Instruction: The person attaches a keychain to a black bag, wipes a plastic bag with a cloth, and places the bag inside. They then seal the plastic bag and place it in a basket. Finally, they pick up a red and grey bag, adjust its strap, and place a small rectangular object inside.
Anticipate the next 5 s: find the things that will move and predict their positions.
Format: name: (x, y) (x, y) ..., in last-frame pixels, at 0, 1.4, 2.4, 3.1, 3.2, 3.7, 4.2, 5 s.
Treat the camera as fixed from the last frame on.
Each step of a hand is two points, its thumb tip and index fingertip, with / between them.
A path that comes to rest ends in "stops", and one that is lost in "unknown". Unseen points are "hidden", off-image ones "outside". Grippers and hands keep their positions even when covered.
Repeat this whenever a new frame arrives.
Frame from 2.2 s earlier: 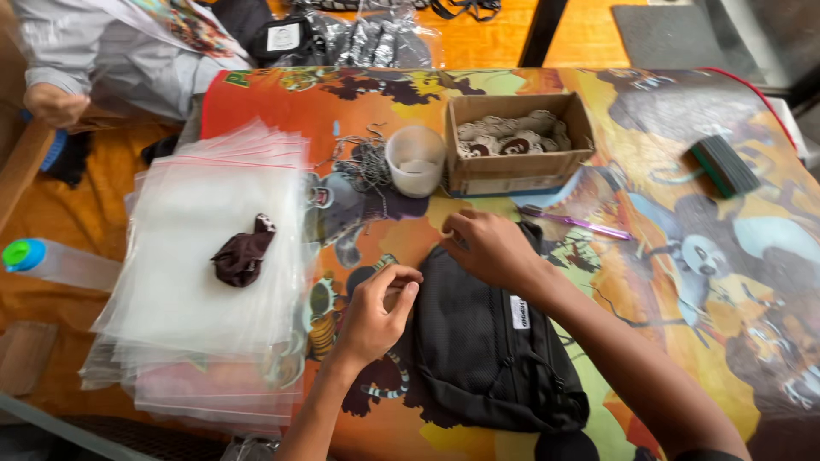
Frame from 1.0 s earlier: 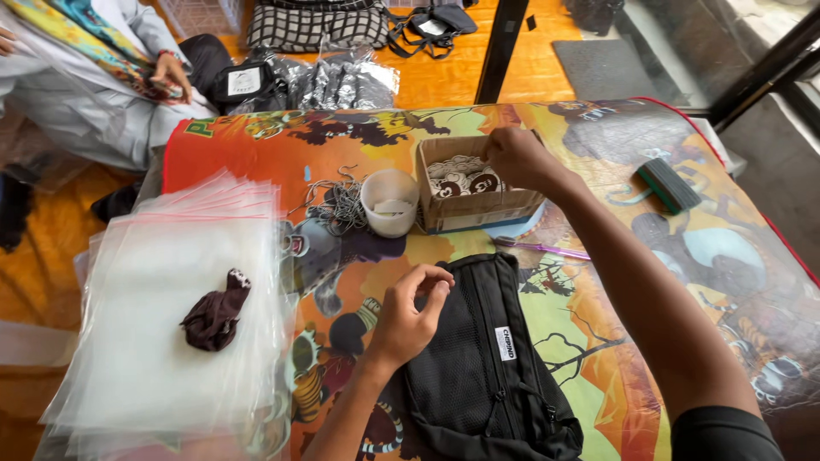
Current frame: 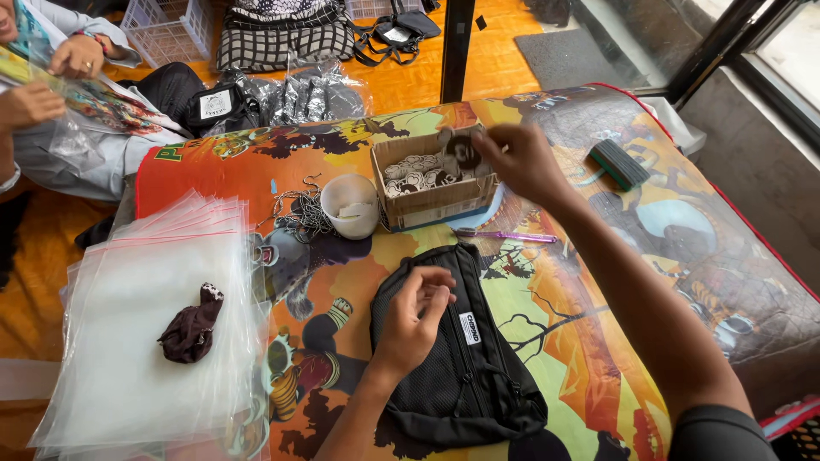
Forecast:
bear-shaped keychain tag: (464, 150) (504, 395) (495, 395) (499, 399) (499, 400) (481, 396) (477, 394) (475, 385)
short metal ball chain: hidden (519, 377) (510, 374) (513, 379) (512, 383) (512, 381) (500, 383) (512, 375)
left hand: (445, 289)/(452, 277) (509, 374)/(506, 360) (502, 373)/(502, 361) (505, 378)/(505, 363) (505, 376)/(505, 363) (483, 369)/(493, 367) (480, 391)/(494, 367) (501, 391)/(499, 392)
right hand: (477, 138)/(481, 157) (526, 380)/(520, 382) (516, 380)/(514, 370) (529, 382)/(516, 377) (515, 394)/(513, 384) (537, 370)/(539, 378) (512, 382)/(512, 380) (520, 368)/(525, 371)

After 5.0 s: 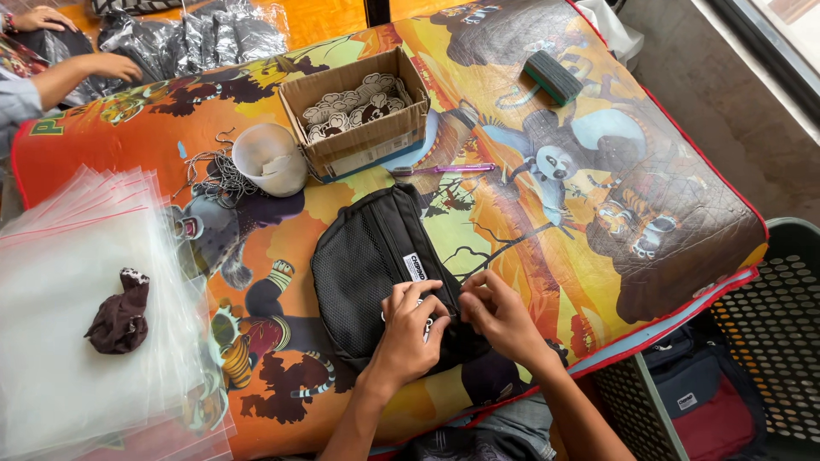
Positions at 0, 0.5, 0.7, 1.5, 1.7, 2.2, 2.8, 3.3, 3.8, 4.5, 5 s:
bear-shaped keychain tag: (420, 320) (413, 320) (415, 319) (401, 312) (401, 312) (399, 311) (399, 313) (399, 314) (427, 326) (413, 318) (413, 321)
short metal ball chain: (455, 305) hidden hidden hidden hidden hidden hidden (469, 316) (444, 313) (438, 313) (451, 307)
left hand: (446, 322)/(443, 323) (452, 308)/(451, 311) (457, 306)/(461, 305) (461, 312)/(464, 314) (461, 313)/(464, 315) (466, 316)/(463, 317) (466, 309)/(458, 321) (464, 311)/(462, 320) (437, 301)/(449, 299) (437, 319)/(445, 303) (449, 309)/(449, 312)
right hand: (462, 297)/(467, 299) (459, 305)/(467, 295) (457, 313)/(461, 302) (474, 304)/(468, 301) (471, 304)/(466, 303) (456, 302)/(452, 297) (470, 320)/(476, 319) (481, 314)/(485, 319) (453, 310)/(455, 306) (449, 308)/(450, 306) (458, 304)/(453, 283)

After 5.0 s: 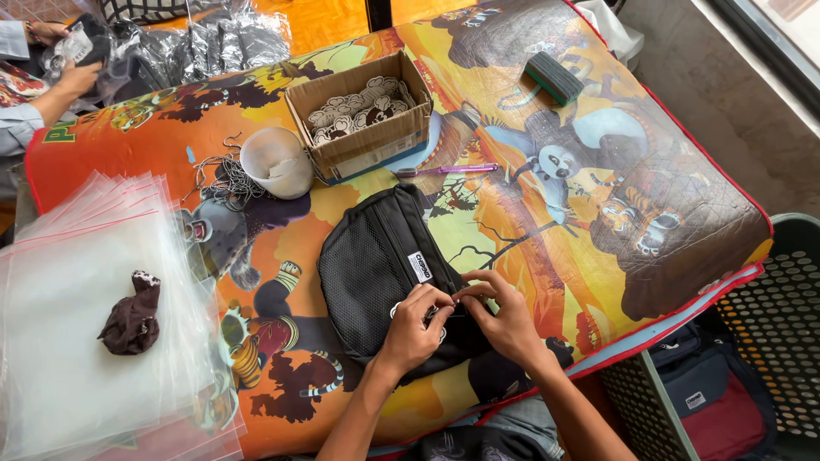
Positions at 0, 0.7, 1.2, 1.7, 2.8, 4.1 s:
bear-shaped keychain tag: (418, 318) (407, 312) (403, 311) (411, 313) (429, 324) (432, 323)
right hand: (462, 301)/(457, 280) (457, 304)/(453, 303) (455, 307)/(452, 309) (452, 306)/(464, 303) (457, 304)/(463, 309) (456, 299)/(456, 305)

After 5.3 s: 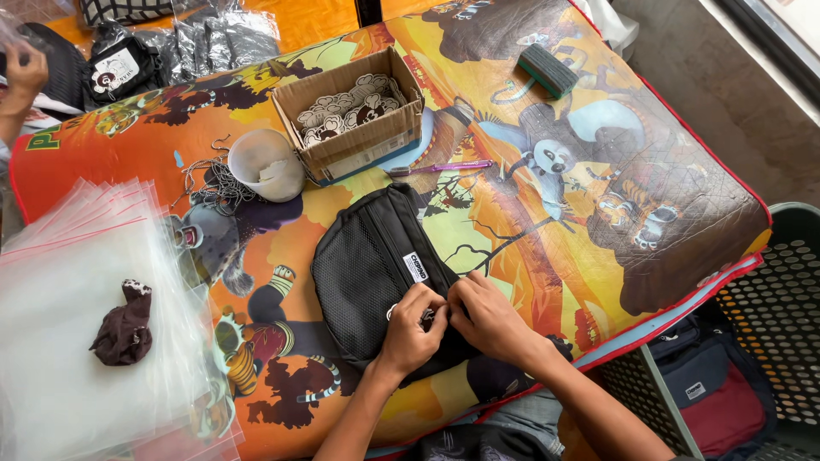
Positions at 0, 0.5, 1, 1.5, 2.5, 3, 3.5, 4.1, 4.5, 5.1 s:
black zippered bag: (384, 271) (384, 271) (384, 271) (384, 271) (445, 277) (524, 237) (517, 223) stops
bear-shaped keychain tag: (420, 319) (424, 321) (423, 322) (396, 320) (495, 188) stops
short metal ball chain: hidden (447, 315) (447, 316) (445, 317) (468, 192) stops
dark brown cloth: (123, 330) (123, 330) (123, 330) (123, 330) (123, 330) (123, 330) (123, 330) (127, 327) (175, 281) (425, 261)
clear plastic zip bag: (92, 336) (92, 336) (92, 336) (92, 336) (92, 336) (92, 336) (92, 336) (110, 343) (121, 349) (368, 272)
left hand: (445, 306)/(445, 310) (442, 302)/(443, 311) (444, 304)/(441, 314) (435, 319)/(431, 325) (352, 347)/(353, 331) (423, 208)/(416, 186) (272, 361)/(276, 347) (147, 396)/(137, 387) (166, 370)/(161, 371) (445, 309)/(435, 298)
right hand: (454, 307)/(457, 306) (451, 308)/(454, 308) (457, 303)/(455, 310) (448, 297)/(452, 289) (487, 239)/(495, 210) (584, 284)/(591, 289) (434, 251)/(445, 240) (122, 352)/(77, 337) (153, 288)/(150, 272) (420, 268)/(410, 248)

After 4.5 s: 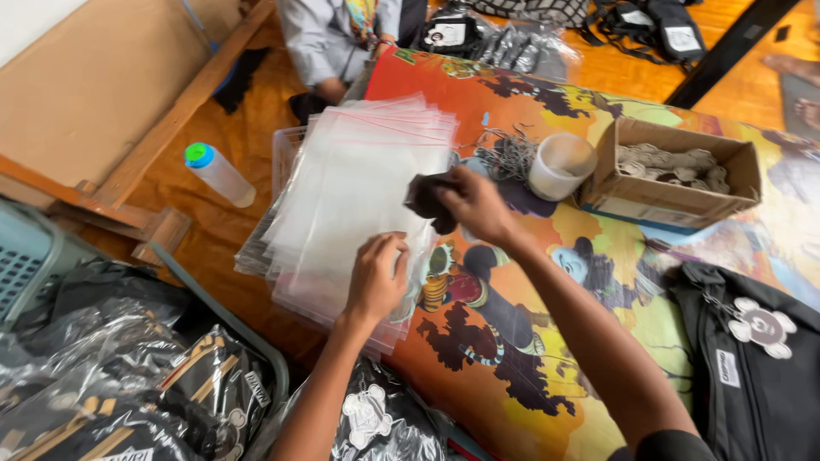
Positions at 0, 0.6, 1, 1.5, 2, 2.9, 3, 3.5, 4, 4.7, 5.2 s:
dark brown cloth: (430, 200) (656, 333) (571, 324) (508, 348) (522, 325) (513, 287) (512, 282) (551, 255) (632, 249) (617, 269) (647, 297)
clear plastic zip bag: (365, 218) (578, 302) (588, 327) (591, 325) (598, 327) (583, 326) (584, 327) (580, 328) (581, 330) (579, 331) (572, 328)
left hand: (407, 255)/(407, 253) (655, 387)/(647, 370) (523, 296)/(541, 286) (513, 293)/(535, 283) (535, 349)/(527, 278) (534, 349)/(527, 303) (532, 353)/(531, 307) (532, 350)/(531, 314) stops
right hand: (441, 196)/(442, 184) (680, 337)/(677, 314) (601, 330)/(600, 301) (518, 378)/(508, 351) (547, 343)/(537, 315) (532, 304)/(524, 280) (528, 292)/(525, 275) (564, 264)/(562, 238) (640, 262)/(649, 243) (624, 272)/(640, 261) (673, 317)/(670, 308)

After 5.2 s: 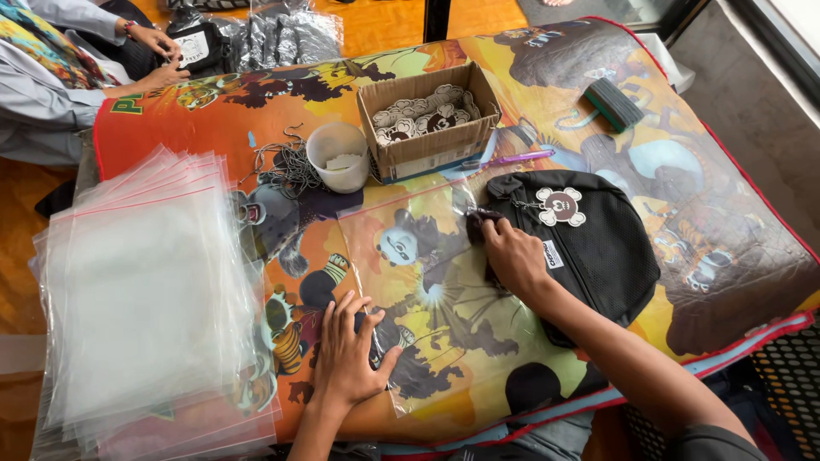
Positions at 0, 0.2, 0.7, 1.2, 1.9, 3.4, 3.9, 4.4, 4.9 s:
dark brown cloth: (480, 227) (433, 305) (473, 331) (448, 361) (397, 380) (602, 215) (471, 296) (376, 290) (403, 395)
clear plastic zip bag: (433, 295) (432, 293) (433, 290) (434, 289) (440, 292) (440, 270) (446, 287) (435, 279) (438, 276)
left hand: (398, 347)/(382, 318) (398, 349)/(382, 316) (397, 350)/(381, 318) (394, 351)/(378, 319) (366, 344)/(379, 315) (359, 228)/(368, 235) (365, 247)/(347, 226) (361, 302)/(365, 293) (360, 311)/(375, 277)
right hand: (499, 238)/(494, 232) (445, 320)/(445, 312) (486, 357)/(476, 327) (469, 382)/(449, 364) (402, 386)/(385, 374) (615, 188)/(602, 188) (480, 283)/(472, 271) (380, 314)/(370, 285) (429, 396)/(395, 400)

